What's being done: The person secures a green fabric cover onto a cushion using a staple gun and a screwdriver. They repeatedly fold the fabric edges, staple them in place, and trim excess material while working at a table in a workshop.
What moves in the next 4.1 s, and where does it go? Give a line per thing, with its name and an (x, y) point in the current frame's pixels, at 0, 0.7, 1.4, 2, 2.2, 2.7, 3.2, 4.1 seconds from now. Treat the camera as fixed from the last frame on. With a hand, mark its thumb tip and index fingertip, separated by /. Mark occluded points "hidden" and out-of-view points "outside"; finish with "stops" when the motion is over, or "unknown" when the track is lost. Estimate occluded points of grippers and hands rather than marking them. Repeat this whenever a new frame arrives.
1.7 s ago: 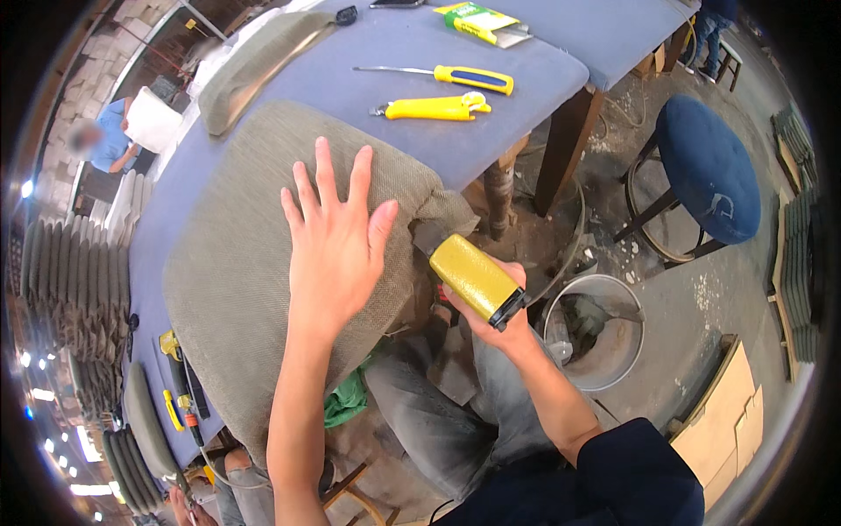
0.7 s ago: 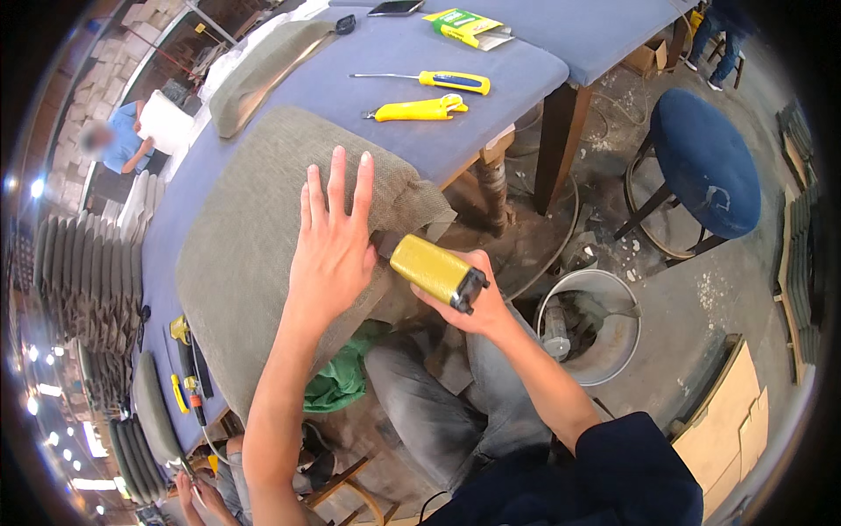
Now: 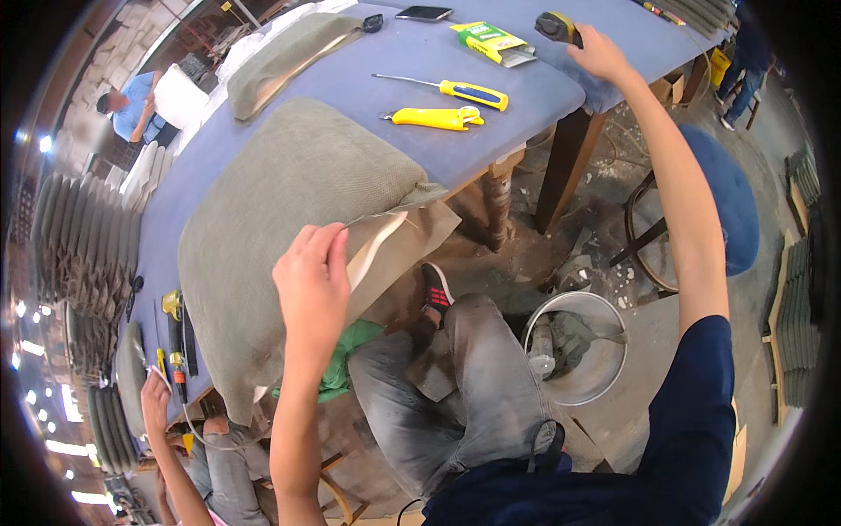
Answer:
cushion with green fabric cover: (297, 226) (286, 229) (271, 258) (284, 251) (295, 241) stops
left hand: (343, 241)/(339, 231) (340, 231)/(337, 243) (352, 236)/(351, 234) (319, 184)/(308, 159) (335, 173)/(318, 145) (334, 174)/(316, 146) (304, 161)/(288, 139) (321, 146)/(307, 130)
right hand: (565, 45)/(575, 27) (550, 74)/(554, 46) (407, 267)/(378, 249) (365, 250)/(384, 277) (378, 258)/(396, 283) (380, 257)/(391, 283) (394, 244)/(403, 276) (429, 220)/(432, 241)

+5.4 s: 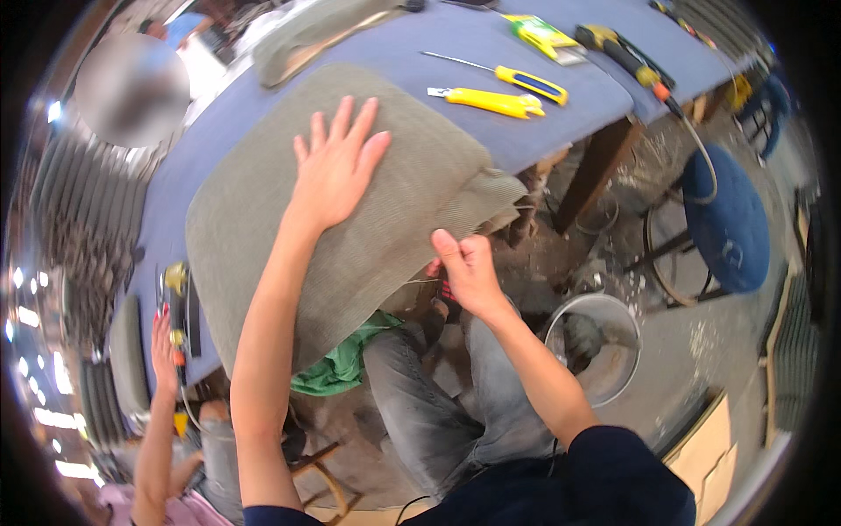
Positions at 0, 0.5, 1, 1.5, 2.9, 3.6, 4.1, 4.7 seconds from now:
yellow pneumatic staple gun: (607, 43) (607, 43) (614, 44) (666, 85) (504, 281) (484, 245) (500, 260) (470, 278)
cushion with green fabric cover: (338, 213) (364, 196) (355, 192) (341, 222) (346, 212) stops
left hand: (383, 141)/(372, 104) (431, 210)/(438, 145) (429, 224)/(442, 148) (435, 216)/(447, 142) (312, 238)/(259, 172) (361, 147)/(337, 115) (422, 211)/(431, 150) (404, 234)/(433, 155)
right hand: (434, 232)/(434, 270) (447, 234)/(444, 270) (617, 54)/(627, 36) (644, 90)/(630, 85) (477, 315)/(489, 288) (464, 278)/(474, 268) (471, 288)/(476, 271) (457, 301)/(461, 280)

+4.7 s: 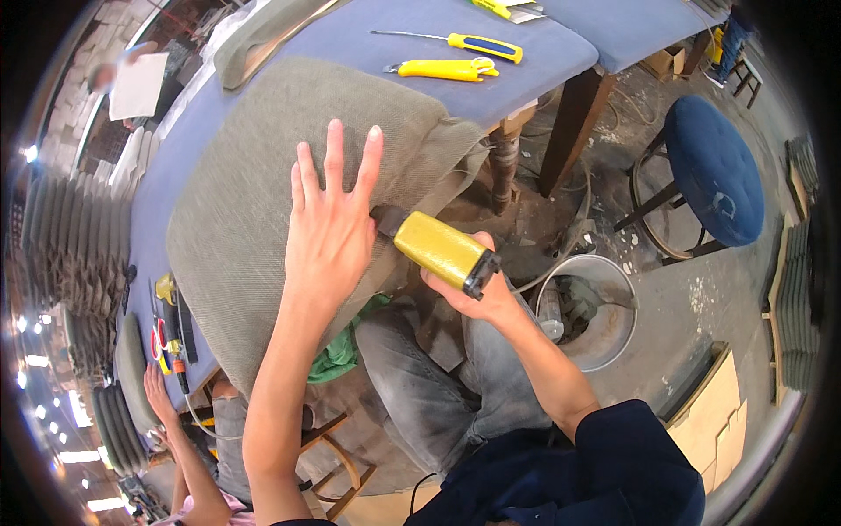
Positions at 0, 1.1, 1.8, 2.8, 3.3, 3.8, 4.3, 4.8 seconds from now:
yellow pneumatic staple gun: (440, 250) (543, 341) (481, 309) (548, 329) (496, 341) (577, 304) (460, 210) (461, 237)
strip of metal staples: hidden hidden hidden (396, 356) (416, 370) hidden hidden hidden
left hand: (360, 216)/(371, 133) (479, 265)/(473, 254) (528, 11)/(536, 11) (346, 393)/(346, 373) (398, 389)/(386, 381) (431, 382)/(414, 349) (307, 130)/(292, 105) (373, 182)/(355, 125)
right hand: (428, 275)/(428, 254) (530, 330)/(543, 301) (477, 327)/(471, 306) (474, 359)/(467, 327) (512, 367)/(453, 349) (550, 344)/(494, 324) (443, 244)/(451, 221) (436, 251)/(438, 227)

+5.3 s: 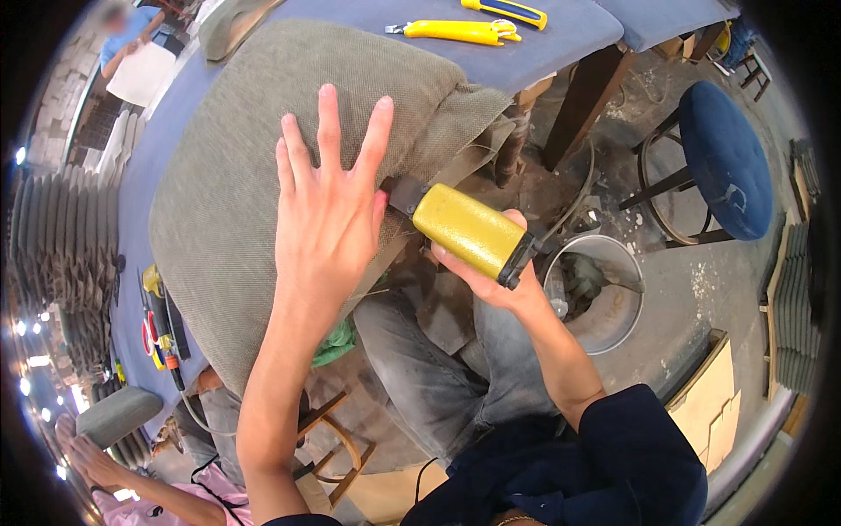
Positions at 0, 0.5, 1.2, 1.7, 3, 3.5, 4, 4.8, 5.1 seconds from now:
yellow pneumatic staple gun: (467, 230) (458, 246) (456, 251) (452, 265) outside outside stops
yellow and blue screwdriver: (484, 4) (484, 4) (484, 4) (484, 4) (484, 4) outside (511, 313) stops
left hand: (361, 190)/(385, 102) (361, 203)/(379, 100) (360, 193)/(347, 125) (346, 218)/(374, 129) (254, 110)/(239, 93) (257, 101)/(244, 85) stops
right hand: (439, 251)/(439, 228) (429, 260)/(430, 241) (428, 269)/(432, 245) (419, 279)/(417, 256) outside (524, 6)/(528, 13) (535, 352)/(542, 299) (527, 357)/(531, 315) (527, 355)/(530, 313)

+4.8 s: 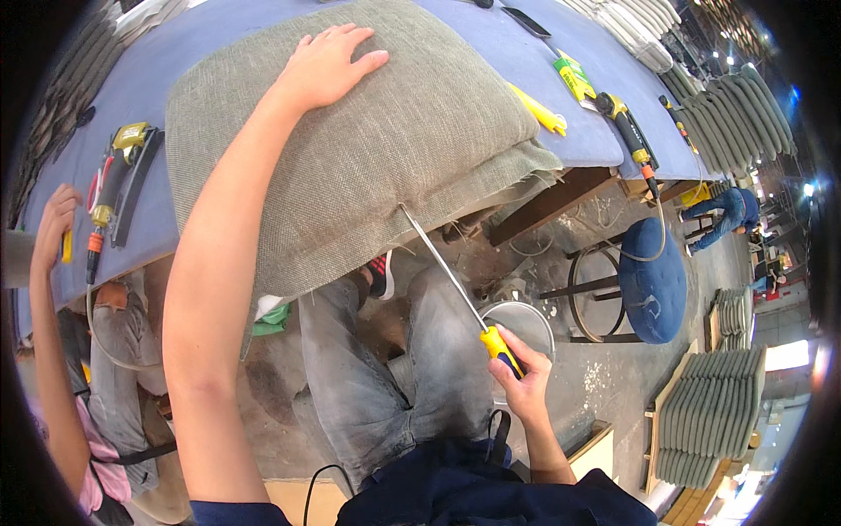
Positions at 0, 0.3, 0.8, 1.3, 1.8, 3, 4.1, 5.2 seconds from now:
yellow and blue screwdriver: (481, 325) (475, 323) (479, 327) (590, 271) (620, 134) (642, 185) (590, 145) (549, 118)
left hand: (380, 59)/(363, 29) (380, 56)/(364, 27) (378, 56)/(365, 28) (410, 64)/(395, 36) (409, 67)/(396, 43) (361, 73)/(352, 49) (358, 82)/(347, 56) (355, 89)/(346, 65)
right hand: (487, 362)/(498, 328) (484, 363)/(490, 330) (487, 359)/(490, 328) (608, 311)/(608, 276) (626, 172)/(594, 140) (629, 193)/(622, 159) (603, 148)/(588, 134) (555, 103)/(547, 94)

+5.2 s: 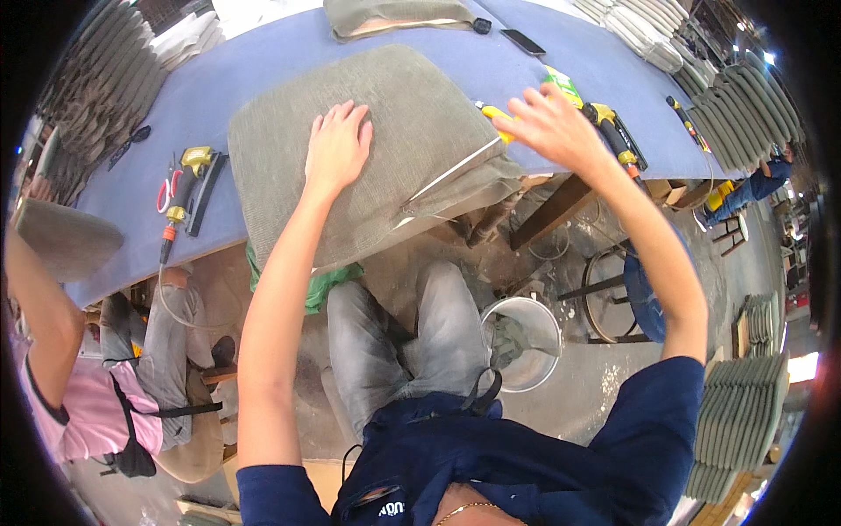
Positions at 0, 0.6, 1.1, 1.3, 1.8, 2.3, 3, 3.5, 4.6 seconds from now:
yellow pneumatic staple gun: (605, 124) (605, 124) (605, 124) (605, 124) (605, 124) (602, 114) (626, 125) (469, 217) (446, 234)
yellow and blue screwdriver: (497, 141) (475, 191) (517, 112) (549, 80) (522, 93) (516, 87) (516, 87) (516, 87) hidden
left hand: (369, 127)/(362, 107) (386, 324)/(370, 284) (342, 354)/(346, 341) (284, 362)/(262, 345) (291, 212)/(273, 191) (292, 211)/(271, 193) (289, 209)/(265, 195) (388, 122)/(382, 101) (399, 188)/(437, 147)
right hand: (514, 125)/(506, 119) (479, 173)/(472, 169) (501, 109)/(509, 97) (546, 83)/(545, 66) (524, 124)/(524, 113) (607, 112)/(614, 100) (627, 124)/(623, 126) (437, 226)/(447, 212) (417, 241)/(426, 226)

